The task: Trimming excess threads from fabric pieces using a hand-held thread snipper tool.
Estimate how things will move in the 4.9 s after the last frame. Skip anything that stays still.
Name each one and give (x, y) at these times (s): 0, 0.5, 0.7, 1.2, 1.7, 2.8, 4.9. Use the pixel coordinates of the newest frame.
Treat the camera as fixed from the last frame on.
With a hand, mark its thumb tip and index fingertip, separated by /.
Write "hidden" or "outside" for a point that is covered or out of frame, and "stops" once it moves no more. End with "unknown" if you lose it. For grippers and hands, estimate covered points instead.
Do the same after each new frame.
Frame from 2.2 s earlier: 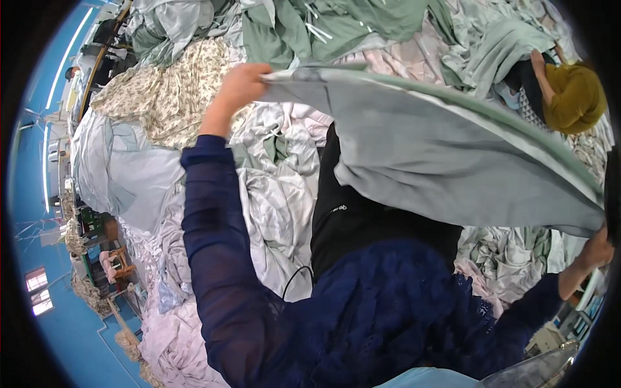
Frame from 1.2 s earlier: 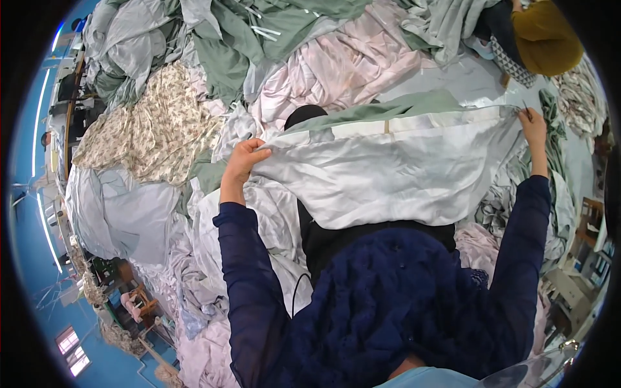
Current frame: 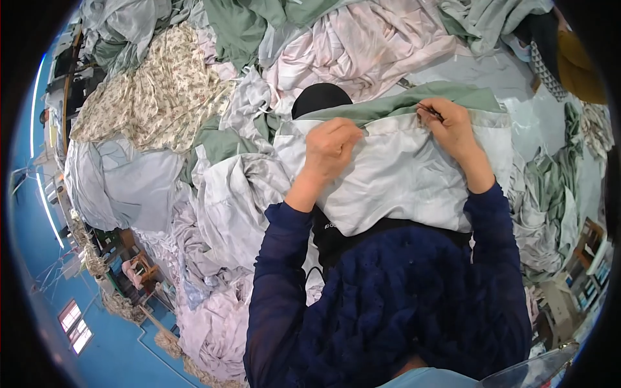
pale grey and green fabric piece: (398, 163) (399, 161) (400, 163) (398, 159) (400, 160) (411, 156) (435, 159)
left hand: (356, 135)/(358, 132) (346, 122)/(347, 129) (349, 121)/(346, 127) (261, 143)/(265, 145) (234, 155)/(238, 155) (354, 126)/(353, 124) (244, 261)/(237, 261)
right hand: (426, 114)/(422, 105) (423, 113)/(419, 105) (420, 116)/(418, 109) (423, 117)/(417, 108) (426, 118)/(421, 108) (426, 123)/(422, 114) (415, 223)/(412, 222)

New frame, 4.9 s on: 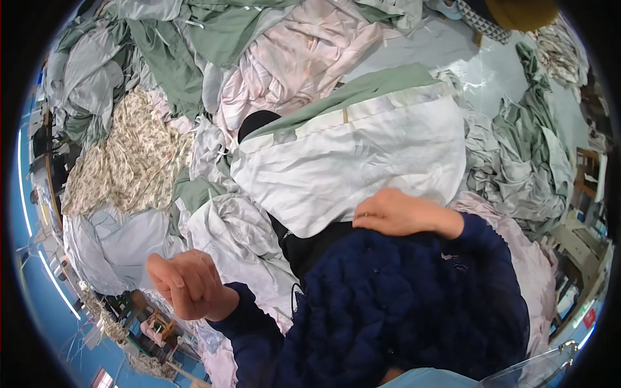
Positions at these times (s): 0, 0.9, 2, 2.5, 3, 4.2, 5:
pale grey and green fabric piece: (364, 150) (350, 117) (418, 151) (420, 148) (418, 147) (417, 147) (433, 142)
black thread snips: hidden (350, 137) (456, 110) (453, 118) (450, 118) (460, 120) (459, 124)
left hand: (175, 280)/(175, 282) (322, 137)/(318, 120) (422, 109)/(424, 93) (422, 99)/(419, 98) (428, 91)/(427, 91) (430, 107)/(435, 92) (451, 89)/(445, 89)
right hand: (361, 220)/(361, 219) (351, 142)/(341, 143) (443, 108)/(445, 98) (441, 109)/(441, 104) (442, 109)/(443, 100) (449, 111)/(451, 101) (449, 113)/(450, 103)

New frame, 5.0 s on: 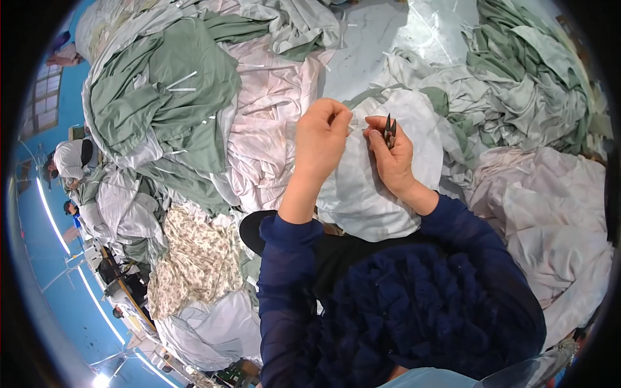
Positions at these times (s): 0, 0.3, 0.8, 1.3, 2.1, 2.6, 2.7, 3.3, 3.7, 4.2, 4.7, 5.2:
pale grey and green fabric piece: (367, 175) (367, 174) (367, 171) (361, 167) (362, 170) (362, 172) (361, 173) (362, 169) (360, 170) (373, 165) (385, 172) (392, 164)
black thread snips: (390, 132) (389, 131) (389, 132) (392, 131) (389, 131) (389, 130) (389, 130) (399, 128) (414, 123) (432, 117) (395, 112) (442, 97)
left hand: (349, 117)/(345, 120) (352, 136)/(344, 133) (345, 119)/(342, 124) (273, 133)/(268, 134) (333, 135)/(331, 138) (324, 127)/(320, 128) (309, 135)/(305, 135) (262, 213)/(257, 213) (311, 208)/(305, 208) (315, 201)/(309, 196) (359, 159)/(354, 135) (373, 146)/(357, 116)
right hand: (372, 132)/(369, 119) (372, 132)/(368, 121) (371, 132)/(368, 121) (375, 132)/(370, 121) (371, 133)/(366, 122) (371, 132)/(366, 122) (372, 132)/(367, 122) (381, 130)/(376, 120) (396, 123)/(393, 111) (414, 115)/(418, 103) (375, 122)/(382, 115) (435, 93)/(441, 94)

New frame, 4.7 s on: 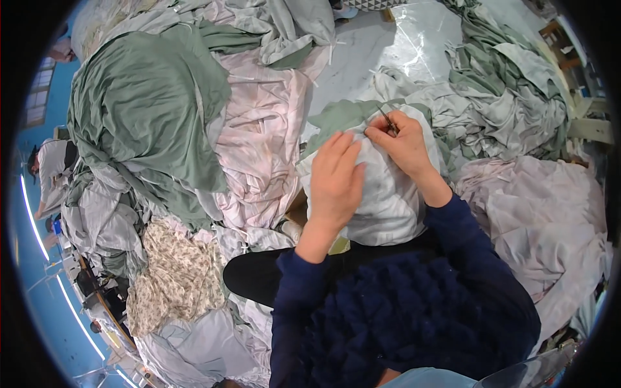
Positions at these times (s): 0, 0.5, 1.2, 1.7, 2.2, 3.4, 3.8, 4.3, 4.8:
pale grey and green fabric piece: (380, 179) (385, 173) (386, 172) (365, 179) (386, 172) (328, 191) (317, 197) (314, 191) (314, 193)
black thread snips: (389, 123) (431, 110) (403, 101) (427, 112) hidden (354, 124) (339, 131) (276, 139) (275, 132)
left hand: (356, 167)/(352, 143) (368, 155)/(354, 126) (364, 159)/(341, 128) (323, 175)/(311, 165) (297, 187)/(298, 184) (262, 207)/(261, 208) (256, 210)/(256, 212) (252, 184)/(251, 183) (278, 168)/(272, 165)
right hand: (370, 133)/(376, 126) (424, 107)/(429, 107) (392, 106)/(389, 88) (411, 119)/(417, 116) (500, 59)/(502, 57) (345, 130)/(350, 124) (323, 136)/(329, 131) (278, 153)/(288, 154) (275, 148)/(283, 150)

